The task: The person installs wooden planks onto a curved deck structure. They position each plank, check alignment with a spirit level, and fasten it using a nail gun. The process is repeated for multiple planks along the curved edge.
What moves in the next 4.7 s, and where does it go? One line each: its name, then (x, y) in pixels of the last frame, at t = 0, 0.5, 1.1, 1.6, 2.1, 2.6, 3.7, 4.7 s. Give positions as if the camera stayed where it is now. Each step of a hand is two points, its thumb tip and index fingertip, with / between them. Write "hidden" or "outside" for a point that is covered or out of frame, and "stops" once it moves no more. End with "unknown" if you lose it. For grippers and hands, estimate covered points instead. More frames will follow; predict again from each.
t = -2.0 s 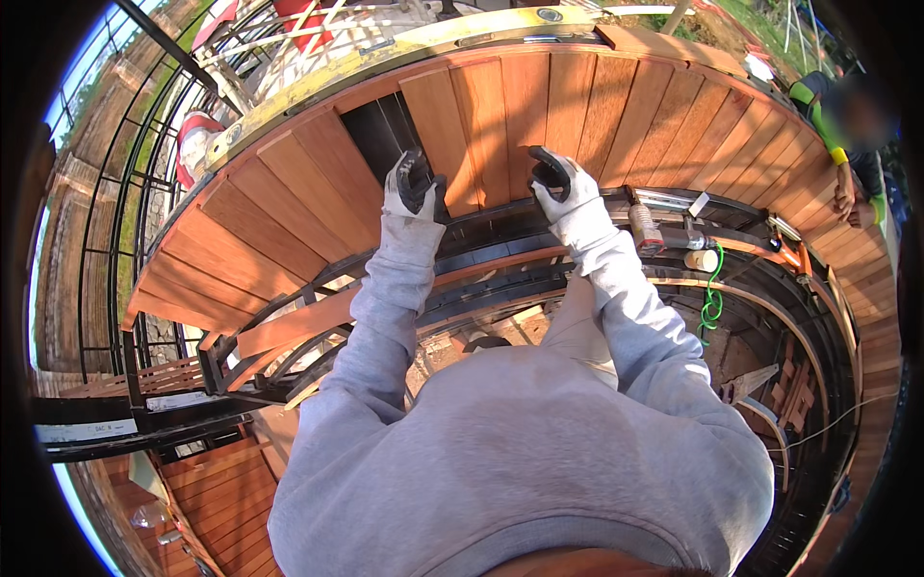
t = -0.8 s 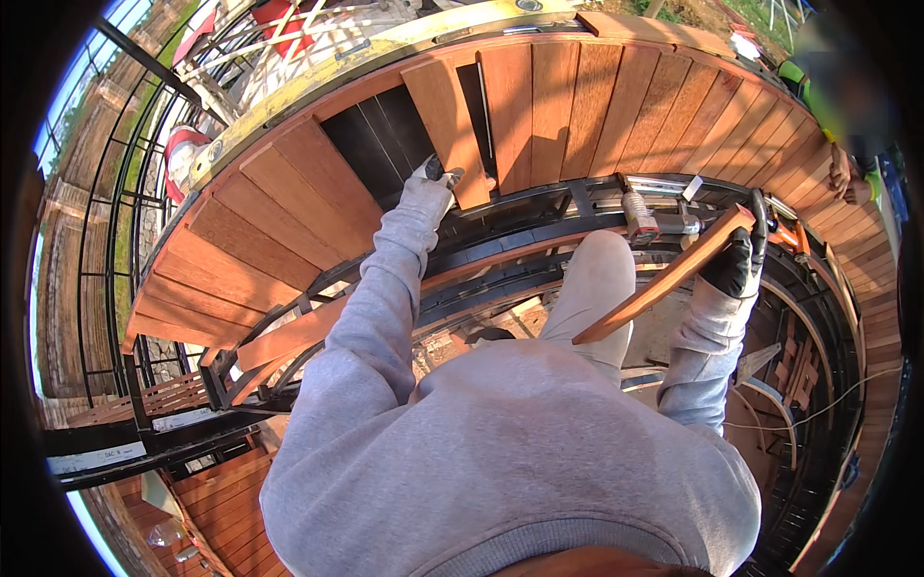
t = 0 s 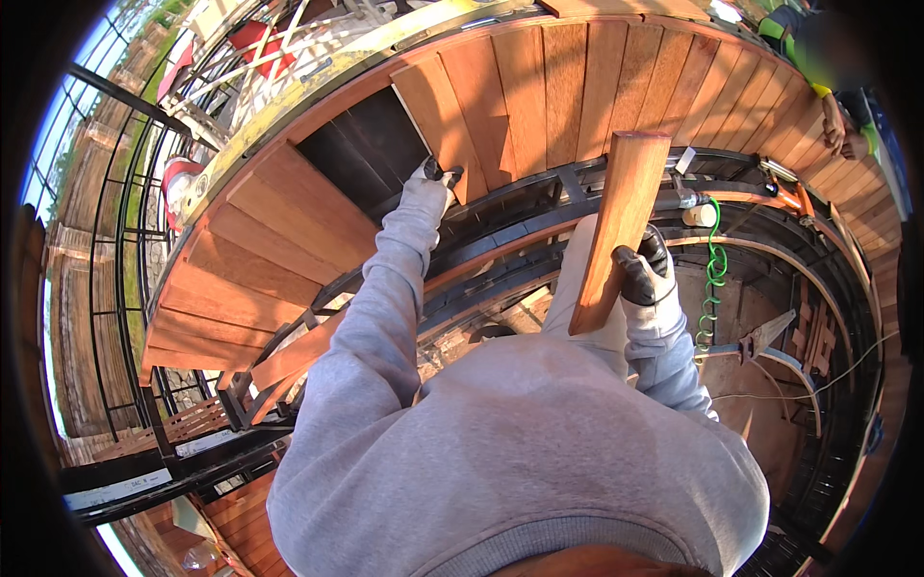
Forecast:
yellow spirit level: (326, 75) (326, 75) (326, 75) (319, 78) (273, 64) (236, 135) (364, 82) (383, 78)
short reddish wooden plank: (621, 228) (538, 219) (464, 237) (476, 236) (478, 236) (471, 235) (480, 252) (480, 252)
left hand: (446, 174)/(438, 171) (419, 206)/(417, 193) (404, 291)/(393, 275) (307, 114)/(277, 85) (254, 107)/(218, 83) (284, 134)/(249, 131) (402, 127)/(385, 120) (448, 151)/(427, 142)
right hand: (620, 253)/(621, 227) (579, 259)/(574, 227) (492, 259)/(471, 210) (497, 259)/(487, 204) (506, 260)/(506, 206) (503, 241)/(489, 196) (454, 92)/(435, 44) (451, 95)/(433, 49)

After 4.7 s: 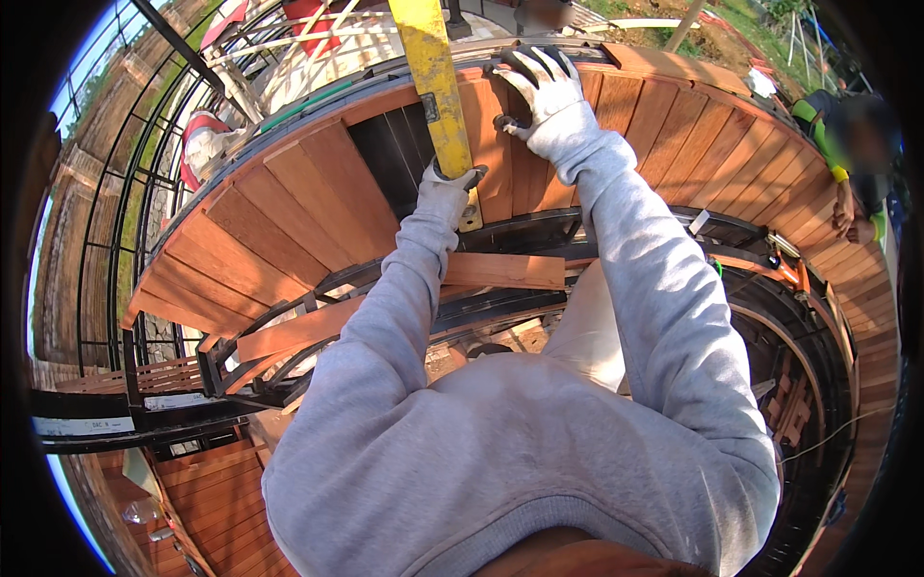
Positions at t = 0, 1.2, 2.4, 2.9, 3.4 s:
yellow spirit level: (436, 84) (428, 91) (432, 85) (442, 86) (473, 67)

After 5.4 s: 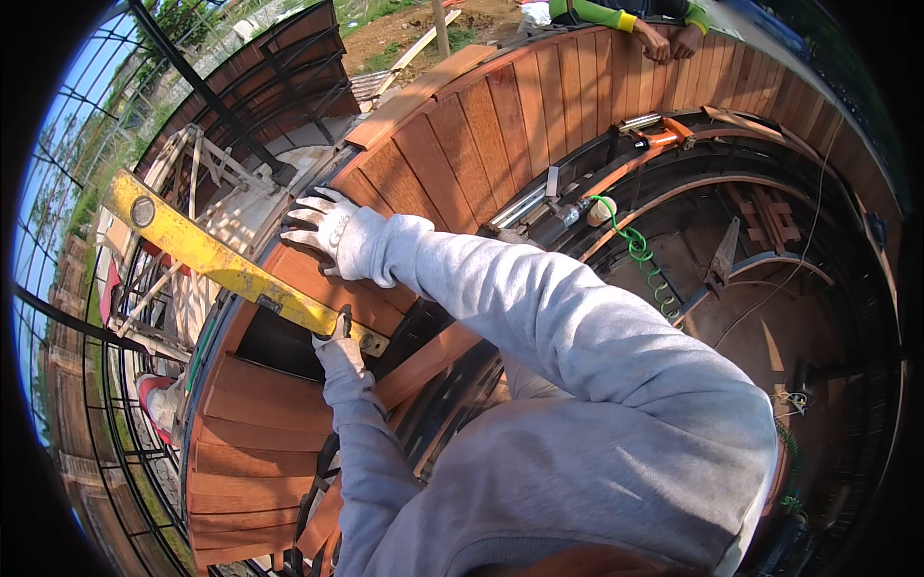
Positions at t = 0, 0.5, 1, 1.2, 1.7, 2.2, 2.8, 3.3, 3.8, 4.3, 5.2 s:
left hand: (337, 316)/(330, 310) (342, 316)/(336, 315) (359, 307)/(344, 308) (353, 305)/(342, 307) (356, 307)/(341, 309) (353, 308)/(338, 308) (354, 312)/(343, 314) (344, 310)/(328, 306) (318, 288)/(299, 287) (317, 293)/(297, 291) (404, 384)/(388, 370)
right hand: (320, 273)/(280, 239) (323, 270)/(282, 235) (328, 257)/(287, 225) (325, 257)/(285, 226) (325, 258)/(286, 221) (322, 260)/(285, 213) (448, 306)/(435, 271) (452, 325)/(441, 296) (457, 324)/(444, 299) (450, 330)/(440, 304) (527, 325)/(526, 289)

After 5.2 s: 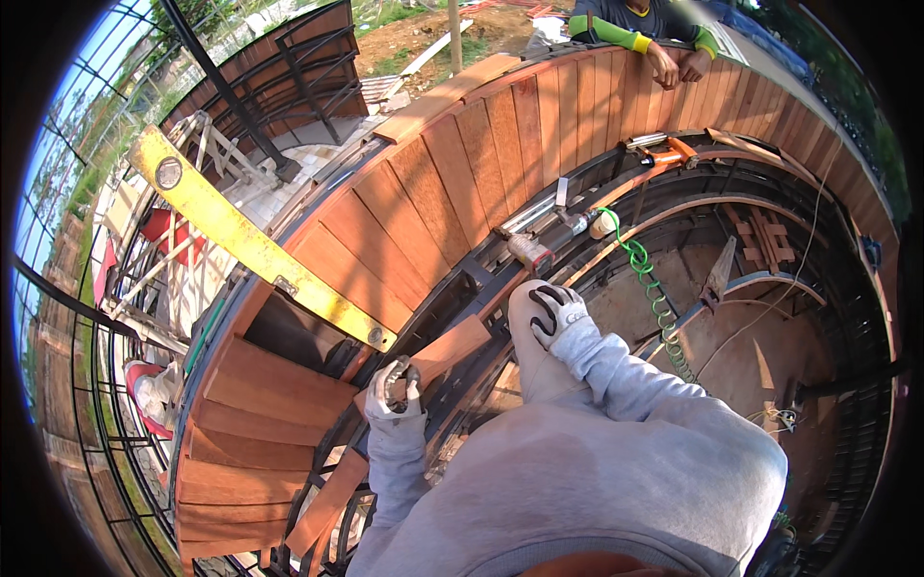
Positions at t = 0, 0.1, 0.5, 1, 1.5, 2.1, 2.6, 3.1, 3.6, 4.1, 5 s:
left hand: (414, 377)/(400, 362) (313, 351)/(296, 340) (222, 294)/(216, 308) (220, 309)/(220, 301) (221, 318)/(219, 305) (219, 306)/(211, 313) (217, 304)/(209, 310) (210, 312)/(203, 309) (207, 327)/(206, 313) (199, 322)/(197, 319) (193, 329)/(188, 319)
right hand: (534, 327)/(535, 293) (541, 325)/(544, 288) (568, 315)/(566, 281) (570, 295)/(565, 265) (568, 304)/(564, 270) (568, 323)/(566, 285) (560, 372)/(556, 338) (540, 389)/(554, 376) (518, 334)/(514, 321) (473, 190)/(461, 166) (420, 274)/(397, 255)

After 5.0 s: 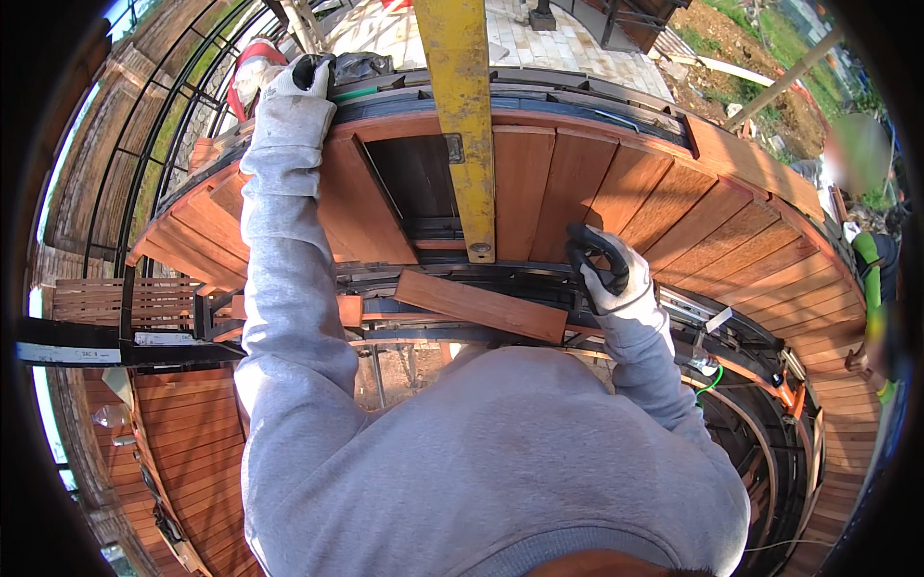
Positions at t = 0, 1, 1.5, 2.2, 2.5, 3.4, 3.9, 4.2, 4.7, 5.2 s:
short reddish wooden plank: (481, 306) (474, 300) (414, 308) (352, 308) stops
left hand: (323, 78)/(328, 64) (467, 351)/(465, 334) (408, 317)/(414, 312) (365, 327)/(368, 319) (421, 272)/(404, 228) (503, 222)/(496, 199) stops
right hand: (580, 265)/(584, 229) (544, 330)/(542, 285) (484, 331)/(477, 284) (405, 333)/(396, 290) (484, 289)/(494, 255) (557, 169)/(567, 111) (556, 166)/(559, 118) stops

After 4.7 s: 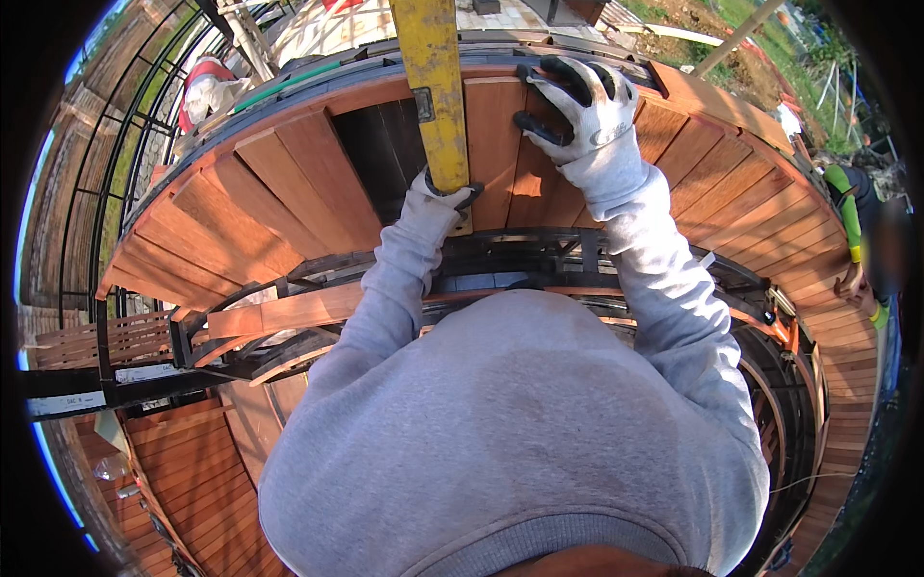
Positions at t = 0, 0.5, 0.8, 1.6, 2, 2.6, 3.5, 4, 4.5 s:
yellow spirit level: (436, 79) (439, 77) (434, 74) (439, 70) (418, 82) (536, 305) (386, 80) (437, 94) (439, 98)
left hand: (475, 189)/(462, 168) (477, 186)/(463, 166) (481, 173)/(462, 149) (488, 167)/(462, 138) (464, 167)/(438, 137) (400, 281)/(423, 203) (429, 144)/(416, 110) (459, 149)/(450, 120) (473, 171)/(457, 143)
right hand: (531, 119)/(527, 74) (529, 122)/(528, 76) (528, 124)/(526, 79) (530, 125)/(530, 77) (527, 126)/(534, 72) (630, 263)/(621, 176) (531, 111)/(515, 64) (526, 114)/(504, 76) (526, 117)/(511, 74)

